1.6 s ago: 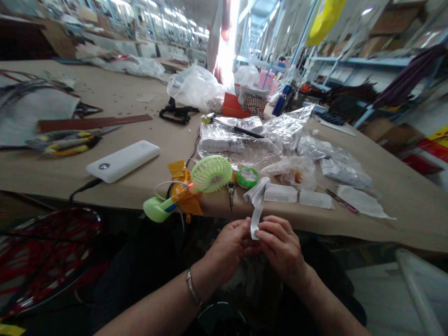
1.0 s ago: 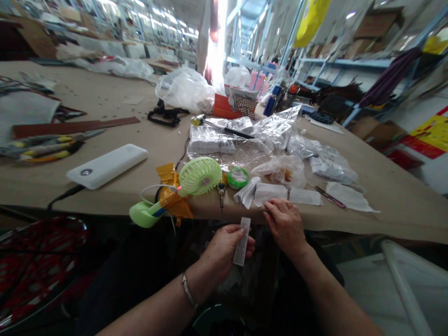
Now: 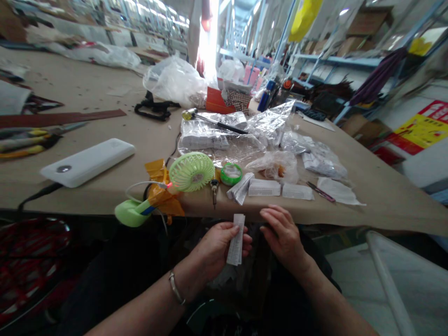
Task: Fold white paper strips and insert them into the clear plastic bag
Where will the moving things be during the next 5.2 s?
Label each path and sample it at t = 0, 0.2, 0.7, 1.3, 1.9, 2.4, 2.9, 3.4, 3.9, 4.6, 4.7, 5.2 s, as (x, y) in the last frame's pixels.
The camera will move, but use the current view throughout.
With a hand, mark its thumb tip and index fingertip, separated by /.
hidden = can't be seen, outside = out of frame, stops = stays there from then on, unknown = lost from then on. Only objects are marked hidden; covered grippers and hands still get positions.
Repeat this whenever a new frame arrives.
white paper label strips: (236, 240) (238, 242) (237, 242) (234, 242) (234, 248) (232, 245) (232, 249) (235, 262) (231, 255) (226, 255) (225, 255) (217, 226)
left hand: (244, 227)/(247, 230) (245, 229)/(247, 234) (242, 230)/(246, 233) (241, 232)/(243, 232) (240, 234)/(247, 238) (241, 237)/(243, 238) (238, 234)/(244, 237) (246, 246)/(248, 253) (240, 242)/(243, 248) (234, 239)/(239, 245) (232, 239)/(237, 244) (221, 231)/(224, 238)
right hand: (264, 228)/(261, 213) (283, 211)/(290, 195) (294, 211)/(293, 211) (242, 254)/(237, 258) (256, 236)/(251, 238) (239, 258)/(235, 263) (246, 248)/(244, 236) (241, 247)/(236, 243) (241, 241)/(236, 227) (236, 234)/(237, 237) (236, 233)/(237, 236) (223, 224)/(225, 227)

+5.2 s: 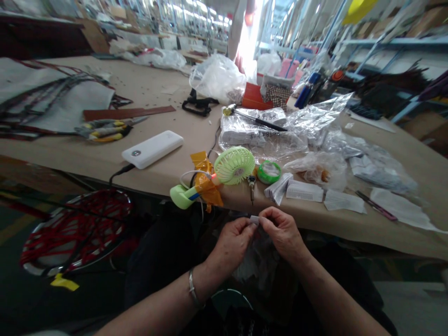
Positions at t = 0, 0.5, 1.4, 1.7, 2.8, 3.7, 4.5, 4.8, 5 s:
white paper label strips: (254, 221) (253, 213) (253, 209) (252, 211) hidden hidden hidden hidden hidden
left hand: (259, 227)/(260, 234) (250, 213)/(254, 219) (250, 207)/(253, 214) (249, 210)/(253, 218) (250, 241)/(254, 243) (281, 222)/(282, 224) (289, 228)/(289, 228) (288, 228)/(287, 229) (282, 228)/(283, 228)
right hand: (260, 220)/(261, 224) (257, 212)/(257, 216) (258, 207)/(257, 211) (258, 210)/(257, 213) (281, 211)/(280, 196) (294, 228)/(290, 214) (285, 247)/(279, 249) (281, 250)/(275, 251) (289, 246)/(282, 237)

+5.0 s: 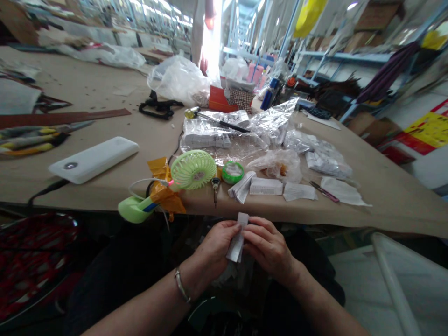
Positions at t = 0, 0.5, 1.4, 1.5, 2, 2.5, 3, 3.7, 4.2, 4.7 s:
white paper label strips: (237, 238) (238, 240) (234, 239) (234, 239) (237, 245) (234, 255) (232, 259) (227, 253) (223, 251) (216, 221)
left hand: (245, 226)/(247, 226) (244, 227)/(247, 229) (242, 229)/(243, 231) (243, 230)/(243, 232) (243, 228)/(248, 235) (246, 243)/(248, 249) (247, 248)/(246, 257) (242, 242)/(241, 250) (237, 237)/(235, 247) (219, 226)/(223, 230)
right hand: (251, 243)/(244, 235) (296, 210)/(293, 207) (240, 253)/(233, 254) (240, 253)/(232, 254) (246, 225)/(247, 227) (242, 239)/(235, 224) (239, 250)/(229, 233) (238, 239)/(231, 226) (234, 229)/(236, 232) (220, 219)/(223, 224)

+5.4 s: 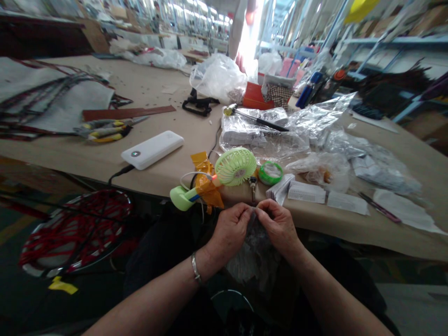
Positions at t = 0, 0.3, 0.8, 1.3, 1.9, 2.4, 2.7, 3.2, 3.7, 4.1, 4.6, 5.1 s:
white paper label strips: hidden hidden hidden hidden (275, 226) (271, 239) (278, 243) (276, 242) (275, 245) (276, 244) (272, 243) (271, 243)
left hand: (251, 212)/(255, 219) (251, 210)/(254, 218) (250, 216)/(255, 226) (245, 226)/(248, 222) (282, 222)/(284, 225) (278, 227)/(280, 227) (287, 230)/(291, 230) (284, 229)/(287, 230) (281, 231)/(283, 232) (286, 234)/(287, 235) (285, 230)/(285, 233) (284, 233)/(286, 234)
right hand: (258, 212)/(257, 215) (258, 210)/(258, 214) (261, 220)/(260, 222) (282, 211)/(279, 199) (285, 248)/(277, 241) (302, 212)/(298, 208) (294, 242)/(288, 243) (299, 243)/(296, 227) (346, 224)/(339, 219) (282, 261)/(274, 261) (276, 258)/(268, 258) (278, 258)/(269, 252)

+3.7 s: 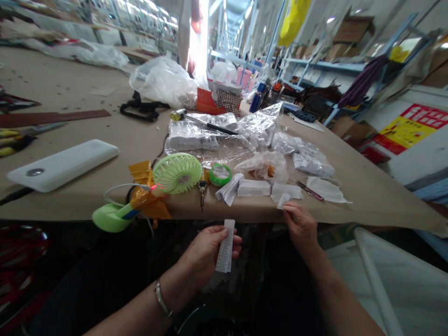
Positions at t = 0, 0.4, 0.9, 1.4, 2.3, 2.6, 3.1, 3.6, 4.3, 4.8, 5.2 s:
white paper label strips: (225, 246) (223, 245) (219, 246) (219, 246) (217, 266) (214, 261) (210, 257) (207, 236) (201, 222) (202, 219) (202, 218)
left hand: (231, 231)/(233, 232) (233, 233)/(234, 234) (228, 230)/(231, 232) (229, 233)/(232, 234) (230, 253)/(233, 256) (229, 246)/(228, 257) (223, 241)/(223, 249) (214, 235)/(215, 249) (198, 221)/(203, 225) (198, 218)/(203, 224) (197, 216)/(202, 222)
right hand: (285, 212)/(280, 209) (229, 261)/(221, 264) (224, 260)/(216, 262) (227, 259)/(216, 256) (226, 255)/(216, 245) (221, 246)/(214, 234) (223, 241)/(220, 222) (213, 231)/(214, 234) (205, 220)/(205, 224) (206, 217)/(206, 220) (207, 215)/(206, 219)

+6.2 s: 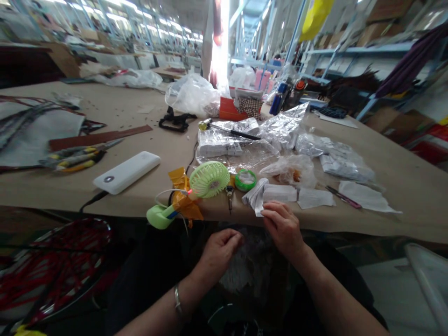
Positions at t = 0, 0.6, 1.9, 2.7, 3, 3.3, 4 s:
white paper label strips: (259, 203) (252, 243) (254, 245) (255, 248) (250, 247) (249, 246) (253, 258)
left hand: (243, 236)/(244, 243) (257, 230)/(260, 232) (264, 234)/(264, 234) (261, 234)/(264, 238) (260, 234)/(259, 238) (257, 232)/(257, 238) (261, 240)/(266, 248)
right hand: (266, 216)/(260, 215) (269, 216)/(271, 198) (265, 258)/(258, 254) (281, 242)/(274, 239) (257, 257)/(249, 258) (255, 259)/(247, 259) (261, 239)/(250, 234)

